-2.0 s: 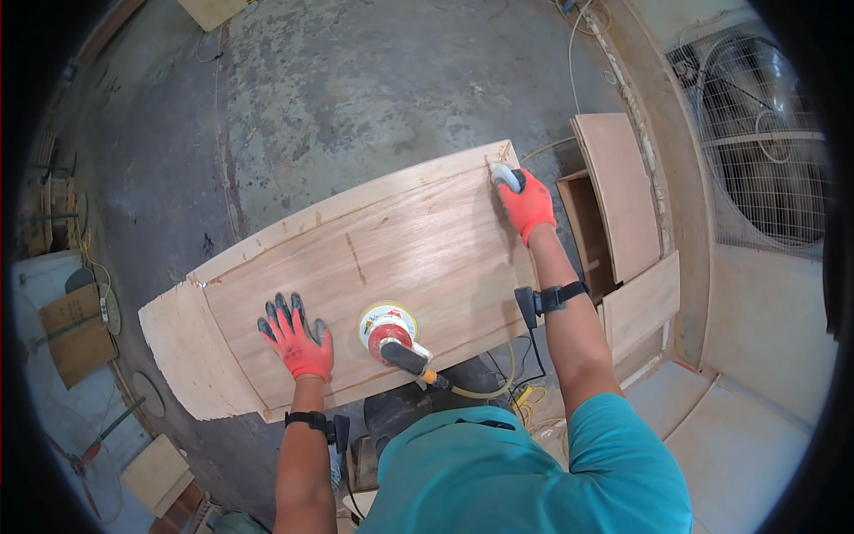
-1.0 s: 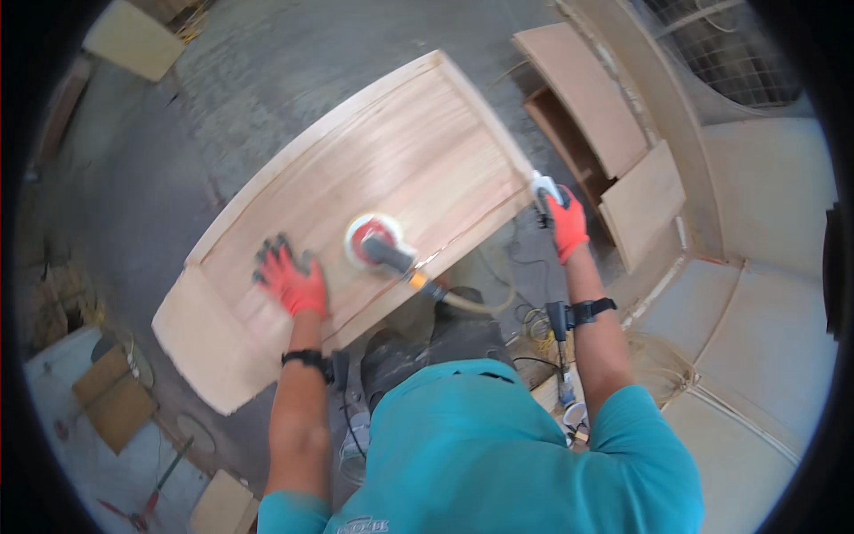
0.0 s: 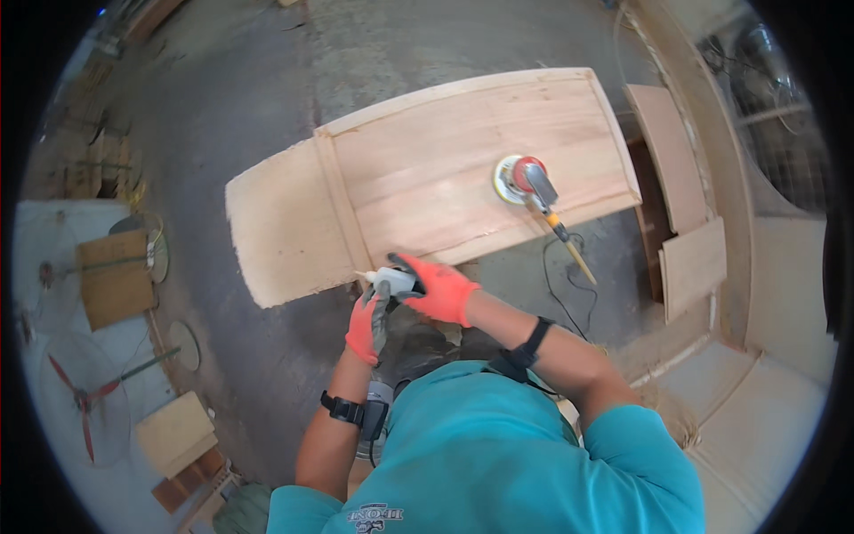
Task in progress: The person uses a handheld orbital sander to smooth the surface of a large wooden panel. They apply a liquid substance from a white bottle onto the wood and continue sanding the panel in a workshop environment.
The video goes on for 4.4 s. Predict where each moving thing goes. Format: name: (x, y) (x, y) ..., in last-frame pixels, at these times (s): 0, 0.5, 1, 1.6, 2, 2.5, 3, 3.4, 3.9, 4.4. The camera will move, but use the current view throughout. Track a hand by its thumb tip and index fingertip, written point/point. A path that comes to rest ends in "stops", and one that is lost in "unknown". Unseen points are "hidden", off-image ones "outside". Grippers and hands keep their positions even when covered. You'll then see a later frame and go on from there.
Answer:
red orbital sander: (523, 179) (514, 179) (500, 139) (503, 145) (526, 108) (552, 102) (565, 104) (500, 161) (386, 260) (378, 267)
white glue bottle: (392, 280) (292, 262) stops
left hand: (375, 283)/(388, 276) (288, 260)/(290, 260) (281, 277)/(271, 283) (339, 294)/(352, 288) (340, 288)/(353, 286) (345, 286)/(355, 286) (350, 289)/(363, 286) (349, 281)/(373, 277) (345, 286)/(378, 280) (347, 281)/(383, 277)
right hand: (407, 300)/(399, 255) (513, 196)/(520, 152) (498, 148)/(500, 116) (502, 154)/(501, 122) (521, 111)/(529, 85) (545, 101)/(559, 80) (561, 104)/(579, 84) (497, 169)/(503, 137) (398, 277)/(381, 238) (390, 288)/(371, 254)

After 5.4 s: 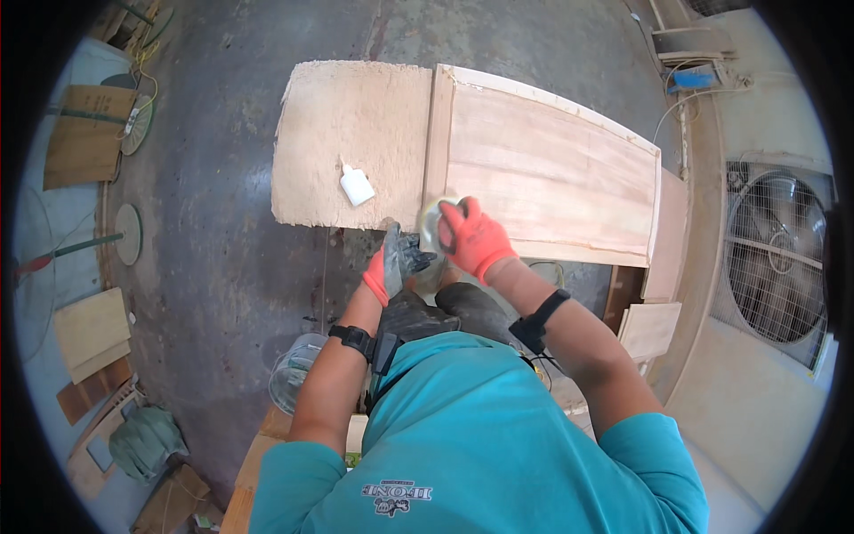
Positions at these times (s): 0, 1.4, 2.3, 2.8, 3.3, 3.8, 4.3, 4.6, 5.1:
red orbital sander: (444, 224) (460, 71) (476, 101) (476, 94) (546, 109) (603, 131) (638, 145) (650, 156) (595, 116)
left hand: (390, 224)/(426, 235) (425, 254)/(423, 253) (422, 250)/(420, 248) (419, 249)/(417, 247) (403, 252)/(399, 248) (379, 252)/(374, 247) (364, 253)/(364, 252) stops
right hand: (450, 243)/(449, 201) (457, 76)/(471, 53) (472, 108)/(486, 79) (471, 100)/(487, 76) (538, 112)/(555, 96) (598, 133)/(612, 123) (635, 145)/(649, 138) (648, 151)/(661, 147) (592, 115)/(603, 107)

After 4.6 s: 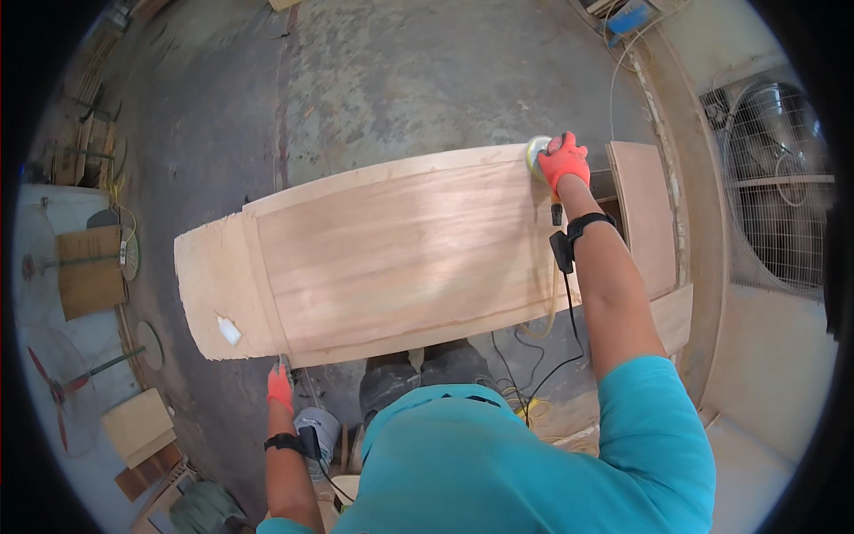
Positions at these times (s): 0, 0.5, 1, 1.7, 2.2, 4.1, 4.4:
red orbital sander: (546, 156) (428, 156) (353, 177) (540, 151) (563, 196) (575, 292) (564, 293)
left hand: (281, 360)/(288, 356) (288, 361)/(292, 358) (294, 357)/(296, 353) (281, 357)/(286, 355) (277, 346)/(283, 347) (275, 339)/(286, 342) (279, 335)/(288, 337)
right hand: (538, 152)/(561, 137) (419, 160)/(437, 137) (349, 183)/(360, 159) (535, 150)/(557, 133) (558, 203)/(576, 175) (567, 301)/(593, 278) (555, 299)/(583, 277)

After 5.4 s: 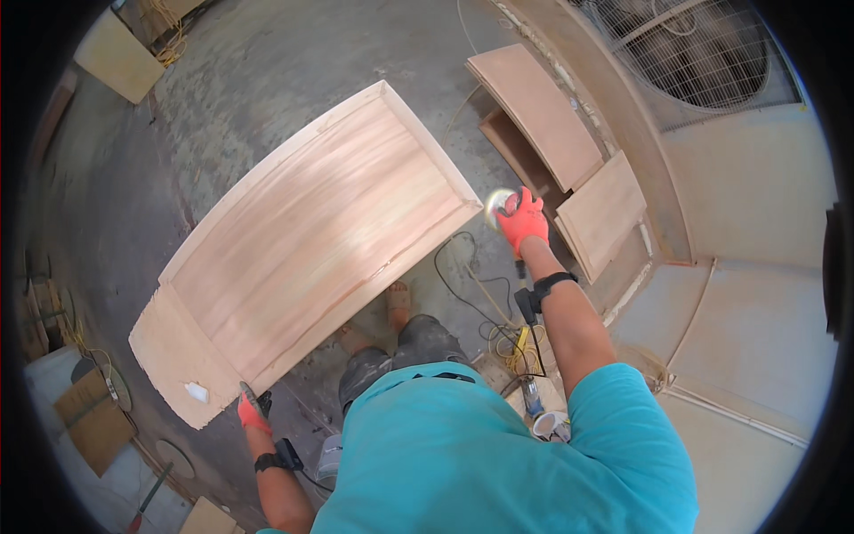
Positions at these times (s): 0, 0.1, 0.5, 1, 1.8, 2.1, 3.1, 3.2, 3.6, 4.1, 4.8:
red orbital sander: (506, 208) (518, 218) (482, 200) (484, 217) (457, 209) (389, 259) (271, 364) (284, 355) (331, 315) (398, 246) (423, 208)
left hand: (240, 380)/(251, 381) (237, 380)/(249, 381) (235, 383)/(247, 385) (241, 378)/(252, 378) (246, 374)/(258, 371) (247, 372)/(258, 369) (241, 381)/(266, 368) (241, 380)/(266, 366) (239, 378)/(262, 366) (237, 382)/(255, 371) (225, 392)/(236, 394)
right hand: (497, 214)/(524, 189) (511, 219)/(539, 199) (478, 213)/(496, 179) (480, 229)/(504, 195) (451, 218)/(469, 183) (385, 274)/(391, 231) (287, 381)/(259, 353) (297, 371)/(272, 341) (338, 334)/(328, 294) (387, 261)/(400, 218) (422, 223)/(424, 183)

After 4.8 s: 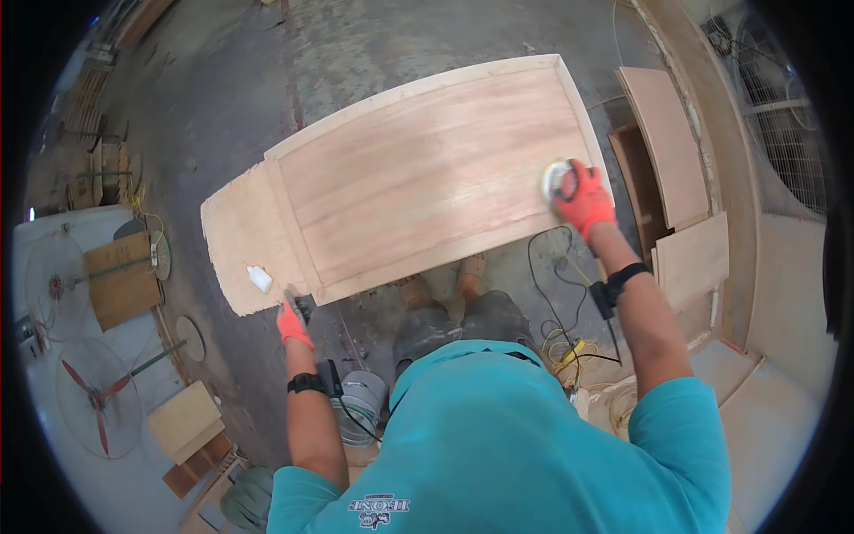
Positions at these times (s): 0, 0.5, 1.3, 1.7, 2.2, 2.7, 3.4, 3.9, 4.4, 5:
red orbital sander: (564, 183) (517, 189) (493, 186) (504, 198) (499, 199) (472, 195) (436, 215) (443, 216) (444, 213) (507, 185)
white glue bottle: (259, 278) (257, 268) (390, 249) (401, 242) (400, 242) (399, 243) (366, 233) stops
left hand: (287, 290)/(297, 295) (272, 269)/(262, 277) (398, 262)/(392, 251) (411, 254)/(402, 248) (410, 253)/(402, 245) (410, 255)/(402, 245) (377, 244)/(380, 233) stops
right hand: (559, 196)/(572, 161) (511, 203)/(527, 166) (488, 199)/(501, 161) (500, 215)/(514, 176) (494, 216)/(508, 176) (468, 212)/(479, 171) (440, 239)/(438, 197) (447, 239)/(441, 196) (448, 232)/(449, 190) (502, 198)/(523, 164)

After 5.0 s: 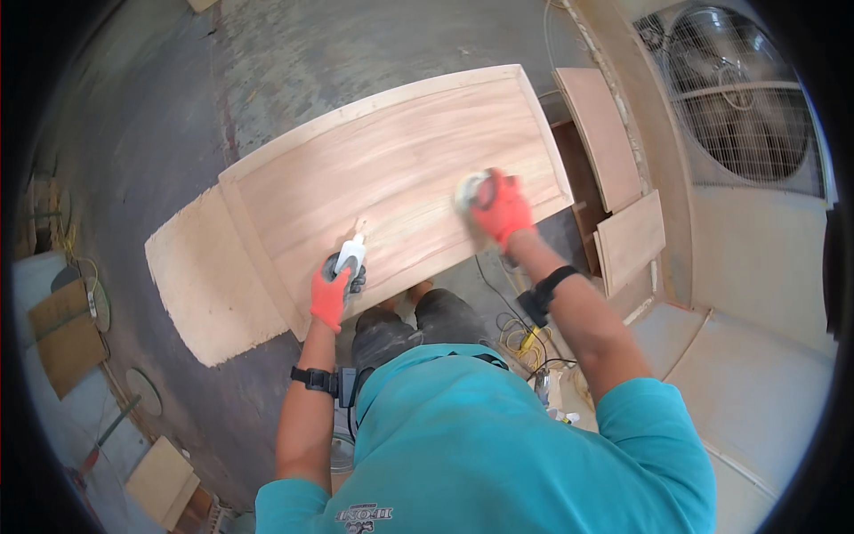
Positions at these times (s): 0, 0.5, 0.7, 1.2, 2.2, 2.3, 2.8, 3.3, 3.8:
red orbital sander: (478, 194) (497, 186) (524, 166) (517, 139) (484, 162) (474, 178) (499, 141) (409, 144) (499, 101)
white glue bottle: (351, 255) (349, 257) (348, 257) (428, 219) (423, 206) (401, 214) (368, 230) (338, 241) (331, 253)
left hand: (350, 266)/(351, 256) (345, 263)/(349, 260) (345, 264)/(349, 259) (425, 233)/(414, 223) (421, 220)/(414, 213) (401, 226)/(395, 219) (363, 241)/(361, 232) (336, 247)/(342, 245) (327, 264)/(329, 259)
right hand: (474, 206)/(491, 173) (491, 192)/(509, 165) (515, 169)/(537, 149) (513, 147)/(530, 122) (481, 177)/(491, 143) (473, 191)/(481, 155) (491, 151)/(507, 122) (412, 156)/(415, 123) (494, 104)/(512, 81)

